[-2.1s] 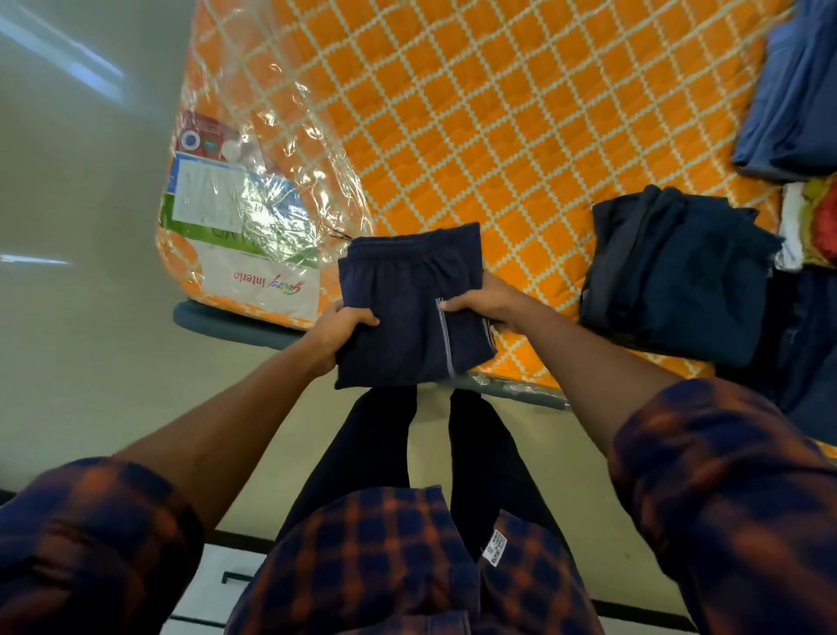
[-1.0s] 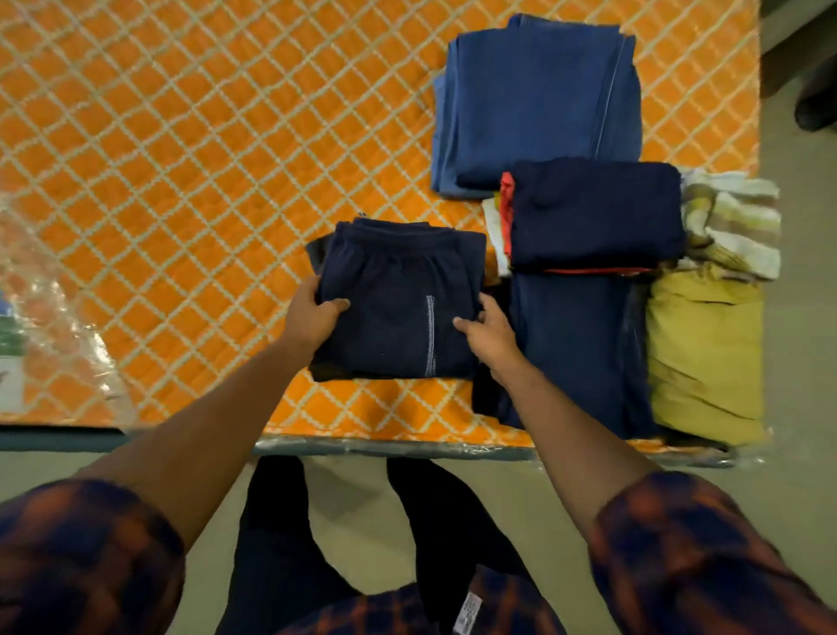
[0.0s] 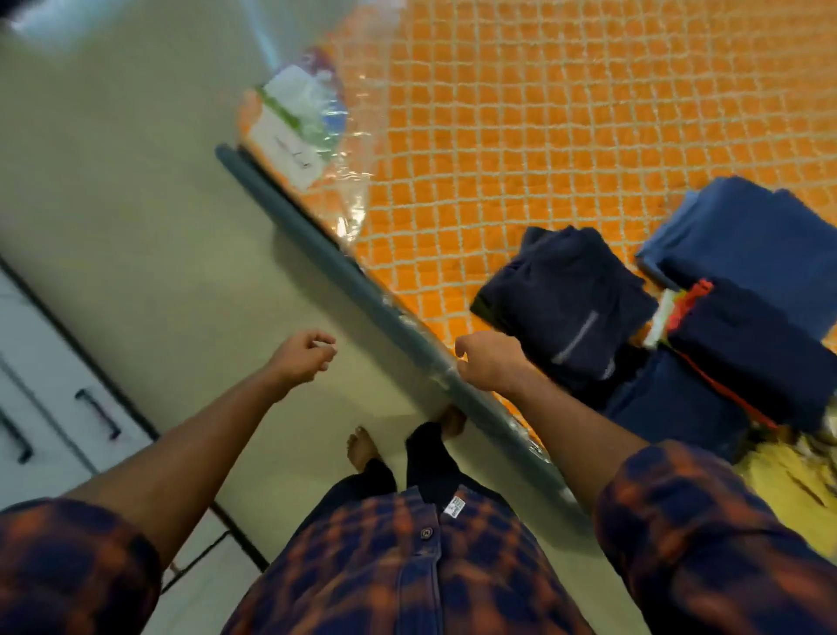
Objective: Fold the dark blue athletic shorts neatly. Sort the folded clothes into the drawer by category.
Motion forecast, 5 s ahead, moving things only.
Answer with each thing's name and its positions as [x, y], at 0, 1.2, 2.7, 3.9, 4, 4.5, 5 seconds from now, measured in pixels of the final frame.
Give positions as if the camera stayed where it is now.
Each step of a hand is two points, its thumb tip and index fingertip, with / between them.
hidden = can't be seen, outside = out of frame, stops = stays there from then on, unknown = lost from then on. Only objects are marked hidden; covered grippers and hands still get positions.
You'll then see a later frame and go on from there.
wide white drawer: [72, 406] [72, 406] outside [29, 394] [16, 401] outside outside
left hand: [331, 351]/[335, 347] outside outside [230, 433]/[224, 427] [227, 429]/[222, 427] [205, 419]/[207, 412] [447, 346]/[455, 340]
right hand: [461, 361]/[460, 354] [29, 341]/[38, 349] outside [163, 392]/[183, 376] [163, 399]/[179, 382] [235, 409]/[211, 403] [544, 337]/[542, 329]

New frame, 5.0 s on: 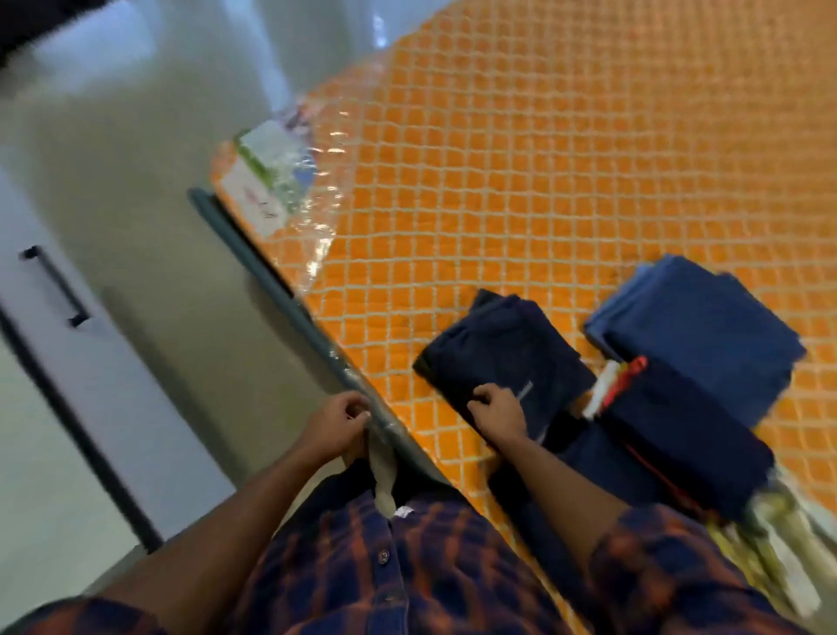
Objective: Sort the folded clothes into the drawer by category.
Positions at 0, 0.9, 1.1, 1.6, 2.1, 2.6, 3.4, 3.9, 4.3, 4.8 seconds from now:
dark blue athletic shorts: [507, 364] [446, 340] [420, 339] [418, 345] [162, 362] outside [47, 519] [53, 507] stops
stack of dark folded shorts: [429, 364] [414, 282] [376, 285] hidden hidden hidden outside outside hidden hidden
left hand: [365, 417]/[372, 411] [426, 336]/[414, 311] [389, 338]/[379, 324] [384, 345]/[386, 335] [96, 403]/[118, 357] outside [5, 572]/[8, 539] outside [99, 441]/[108, 437] [419, 504]/[429, 503]
right hand: [470, 408]/[472, 397] [461, 358]/[502, 340] [448, 339]/[491, 342] [444, 363]/[458, 348] [230, 369]/[249, 321] outside [96, 495]/[133, 448] outside/[1, 466] [236, 460]/[241, 442] [570, 530]/[582, 516]

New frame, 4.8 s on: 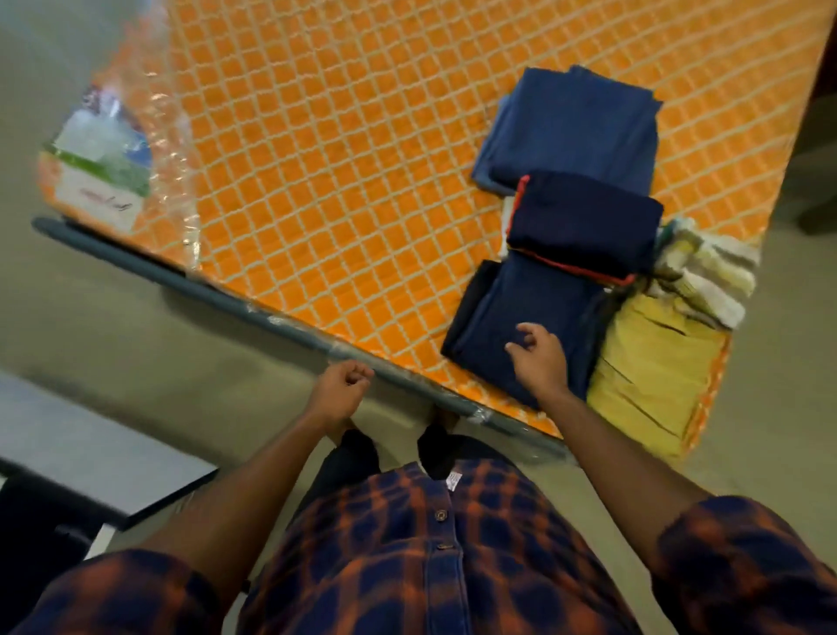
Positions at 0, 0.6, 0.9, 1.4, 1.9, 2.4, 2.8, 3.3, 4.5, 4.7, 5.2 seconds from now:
folded navy and black jeans: [530, 321] [529, 326] [511, 322] [427, 312] [411, 323] [370, 317] [416, 256] [571, 85] [423, 99] [364, 146] [350, 263]
folded lighter blue jeans: [573, 131] [573, 131] [573, 131] [573, 131] [573, 131] [573, 131] [573, 131] [573, 131] [410, 204] [364, 243] [328, 347]
left hand: [364, 384]/[372, 379] [510, 315]/[474, 288] [495, 310]/[459, 292] [409, 311]/[386, 300] [393, 323]/[387, 306] [341, 323]/[326, 294] [390, 261]/[375, 237] [545, 84]/[533, 75] [399, 112]/[375, 106] [335, 159]/[315, 160] [316, 268]/[301, 243]
right hand: [507, 343]/[516, 329] [544, 329]/[583, 329] [519, 336]/[556, 328] [442, 319]/[494, 312] [434, 336]/[456, 320] [397, 323]/[423, 293] [449, 261]/[465, 234] [604, 94]/[623, 83] [452, 94]/[467, 93] [394, 135]/[412, 127] [386, 260]/[402, 245]

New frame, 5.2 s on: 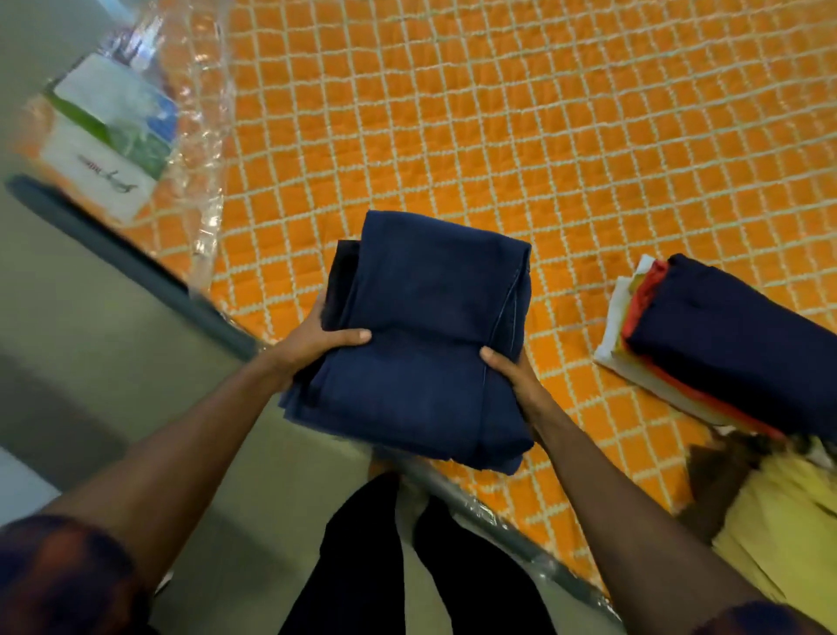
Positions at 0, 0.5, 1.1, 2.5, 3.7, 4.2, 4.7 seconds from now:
folded navy and black jeans: [421, 338] [255, 329] outside outside outside outside outside
folded lighter blue jeans: [360, 436] outside hidden outside hidden hidden hidden
left hand: [372, 335]/[352, 285] [81, 403]/[87, 308] outside outside outside outside [117, 579]/[134, 566]
right hand: [474, 347]/[491, 321] [324, 347]/[342, 286] outside outside outside outside [311, 502]/[313, 488]

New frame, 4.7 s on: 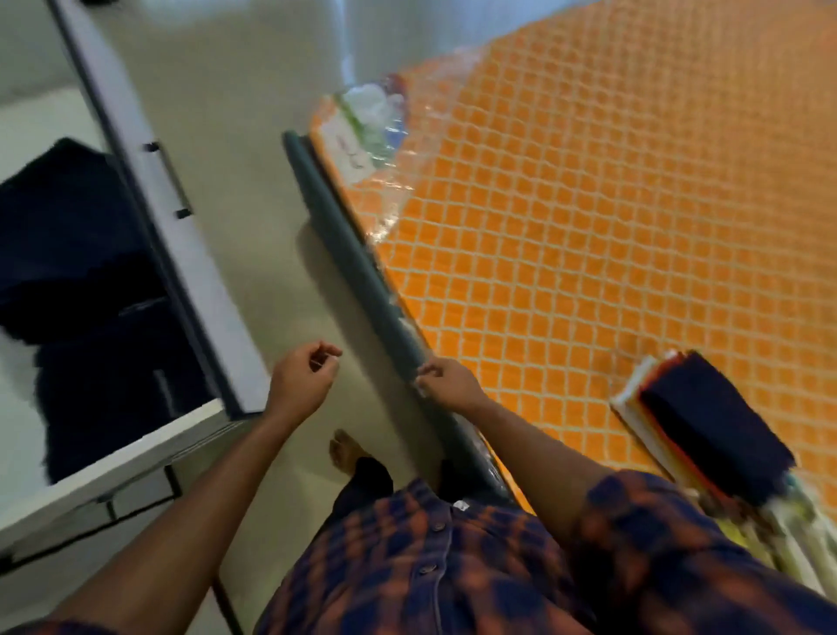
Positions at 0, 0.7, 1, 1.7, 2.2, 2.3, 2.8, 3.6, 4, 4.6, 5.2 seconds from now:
navy, red, yellow and white clothes stack: [710, 426] [710, 426] [703, 417] [537, 350] [532, 347] [520, 343] [261, 214] outside outside outside [17, 111]
left hand: [332, 361]/[342, 359] [634, 394]/[608, 374] [690, 365]/[649, 356] [525, 349]/[503, 328] [523, 339]/[512, 322] [500, 333]/[499, 316] [216, 229]/[237, 220] outside outside outside [47, 140]/[39, 181]
right hand: [419, 382]/[417, 379] [745, 437]/[763, 457] [722, 433]/[731, 440] [567, 364]/[581, 357] [551, 359]/[554, 353] [540, 358]/[542, 349] [324, 209]/[317, 192] outside outside outside outside/[22, 90]

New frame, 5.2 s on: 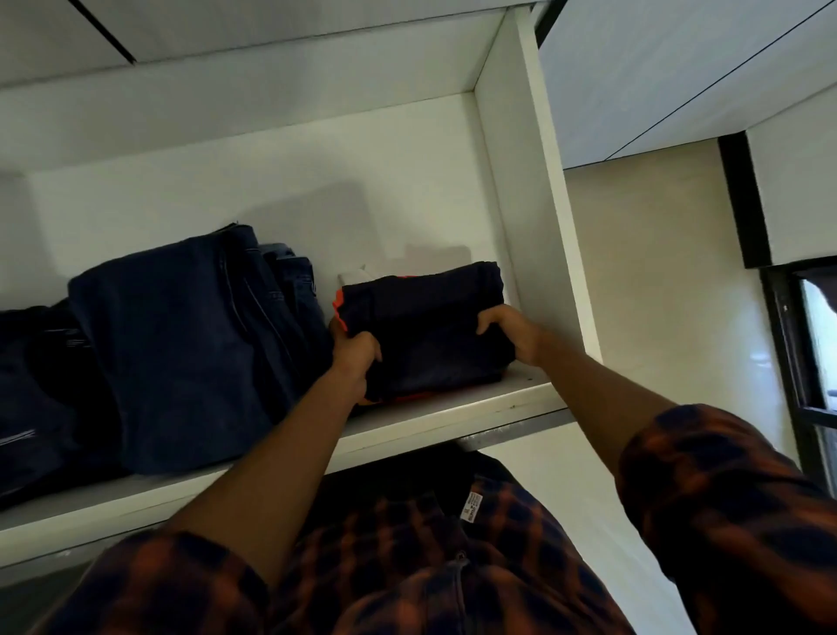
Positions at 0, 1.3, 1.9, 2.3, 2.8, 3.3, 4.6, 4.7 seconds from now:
navy, red, yellow and white clothes stack: [422, 331] [395, 346] [395, 346] [395, 346] hidden hidden hidden hidden
left hand: [373, 360]/[351, 315] outside outside outside outside outside outside outside
right hand: [479, 337]/[465, 330] outside/[16, 528] outside/[24, 539] outside outside outside outside outside

